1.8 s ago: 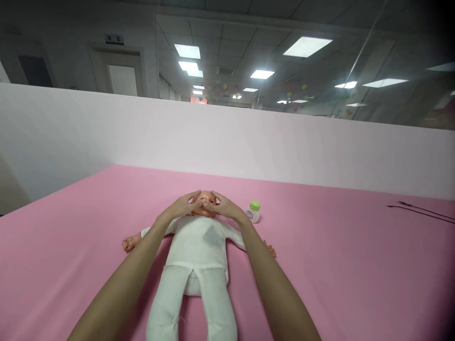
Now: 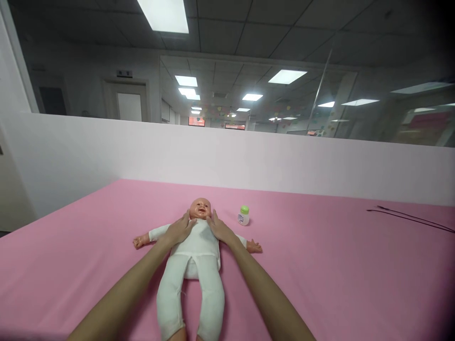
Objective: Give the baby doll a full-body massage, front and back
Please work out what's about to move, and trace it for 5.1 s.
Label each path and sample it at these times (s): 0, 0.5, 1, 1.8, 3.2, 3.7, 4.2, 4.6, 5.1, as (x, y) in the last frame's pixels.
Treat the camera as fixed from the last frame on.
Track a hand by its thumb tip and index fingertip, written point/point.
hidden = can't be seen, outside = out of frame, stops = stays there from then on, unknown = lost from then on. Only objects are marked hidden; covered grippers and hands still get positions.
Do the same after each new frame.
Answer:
left hand: (195, 219)/(191, 212) (141, 245)/(139, 246) (160, 221)/(156, 224) (180, 227)/(183, 220) (167, 217)/(165, 220) (177, 234)/(188, 227) (168, 216)/(166, 220) (178, 231)/(189, 226) (169, 217)/(166, 218)
right hand: (205, 215)/(208, 210) (252, 256)/(250, 247) (242, 225)/(246, 226) (225, 239)/(212, 230) (231, 222)/(234, 222) (218, 243)/(207, 242) (231, 223)/(234, 225) (220, 243)/(208, 242) (231, 224)/(234, 226)

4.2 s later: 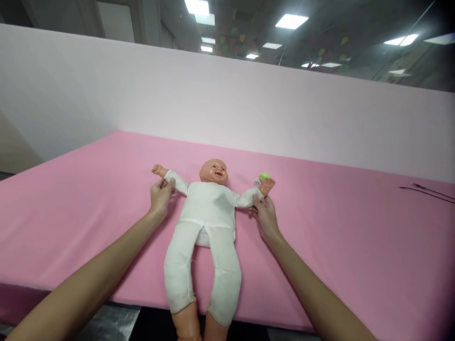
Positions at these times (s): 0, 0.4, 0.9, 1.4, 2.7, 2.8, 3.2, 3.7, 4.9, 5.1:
left hand: (176, 178)/(174, 182) (189, 196)/(201, 192) (177, 179)/(174, 180) (188, 196)/(201, 191) (174, 181)/(170, 183) (173, 180)/(170, 182) (190, 195)/(202, 194) (180, 180)/(155, 161) (242, 167)/(248, 174) (248, 165)/(256, 171)
right hand: (253, 193)/(254, 194) (236, 212)/(223, 210) (253, 194)/(254, 195) (236, 212)/(223, 207) (255, 193)/(256, 197) (255, 193)/(256, 197) (239, 213)/(227, 206) (250, 195)/(254, 192) (273, 183)/(271, 174) (271, 183)/(266, 171)

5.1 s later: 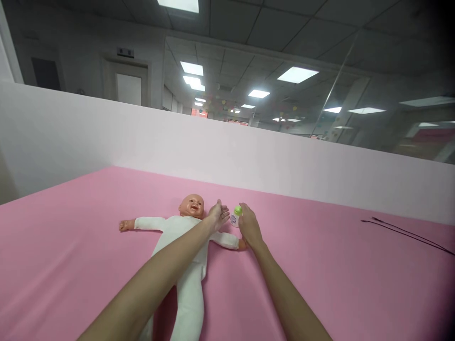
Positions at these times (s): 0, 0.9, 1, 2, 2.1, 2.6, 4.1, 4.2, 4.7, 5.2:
baby doll in white outfit: (185, 248) (185, 248) (185, 248) (185, 248) (185, 248) (179, 250) (180, 257) (177, 262) (176, 262) (181, 258)
left hand: (221, 199)/(229, 205) (188, 208)/(210, 205) (185, 206)/(213, 208) (179, 226)/(178, 217) (165, 226)/(162, 217) (143, 223)/(136, 220) (165, 204)/(162, 214) (162, 223)/(163, 223) (153, 229)/(157, 228) (170, 206)/(165, 214)
right hand: (241, 216)/(238, 205) (178, 232)/(188, 204) (191, 208)/(197, 192) (194, 235)/(197, 226) (210, 237)/(211, 235) (237, 236)/(242, 241) (207, 213)/(211, 226) (205, 232)/(207, 234) (209, 244)/(207, 235) (205, 212)/(204, 221)

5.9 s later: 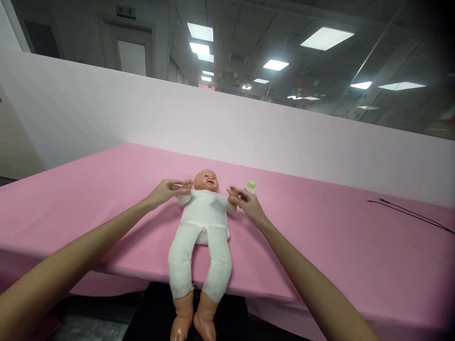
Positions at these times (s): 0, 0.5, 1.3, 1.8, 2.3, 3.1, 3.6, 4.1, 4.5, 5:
left hand: (188, 190)/(189, 186) (190, 179)/(185, 186) (194, 177)/(189, 182) (176, 182)/(170, 180) (153, 187)/(150, 189) (240, 172)/(251, 182) (234, 170)/(250, 174) (211, 178)/(217, 177) (201, 205)/(195, 195) (206, 219)/(210, 206)
right hand: (230, 196)/(229, 191) (229, 186)/(226, 187) (228, 186)/(227, 191) (239, 190)/(237, 194) (257, 207)/(256, 210) (248, 189)/(251, 180) (237, 177)/(238, 168) (208, 192)/(212, 180) (208, 205)/(214, 195) (208, 226)/(207, 208)

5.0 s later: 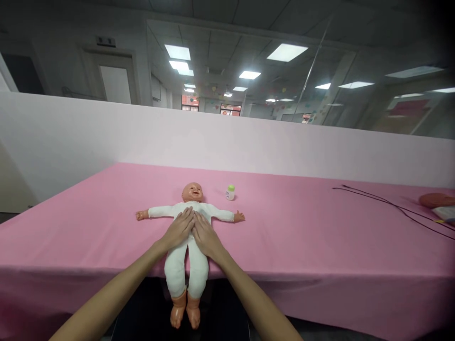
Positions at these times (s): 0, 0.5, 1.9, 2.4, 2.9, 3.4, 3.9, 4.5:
left hand: (192, 221)/(195, 211) (183, 218)/(179, 209) (193, 218)/(188, 208) (171, 309)/(177, 295) unknown
right hand: (193, 226)/(192, 212) (199, 221)/(204, 211) (199, 219)/(202, 210) (223, 215)/(227, 209) (233, 217)/(241, 226) (236, 201)/(236, 205) (206, 197)/(208, 205) (233, 190)/(233, 196)

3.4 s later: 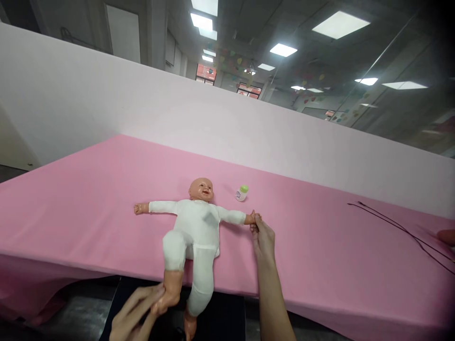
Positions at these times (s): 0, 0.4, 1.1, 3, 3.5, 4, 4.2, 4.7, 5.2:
right hand: (253, 214)/(251, 216) (219, 203)/(220, 211) (251, 198)/(248, 203) (249, 197)/(249, 205) (241, 197)/(240, 204) (242, 195)/(241, 200) (216, 207)/(218, 211) (247, 211)/(251, 213) (217, 235)/(218, 223)

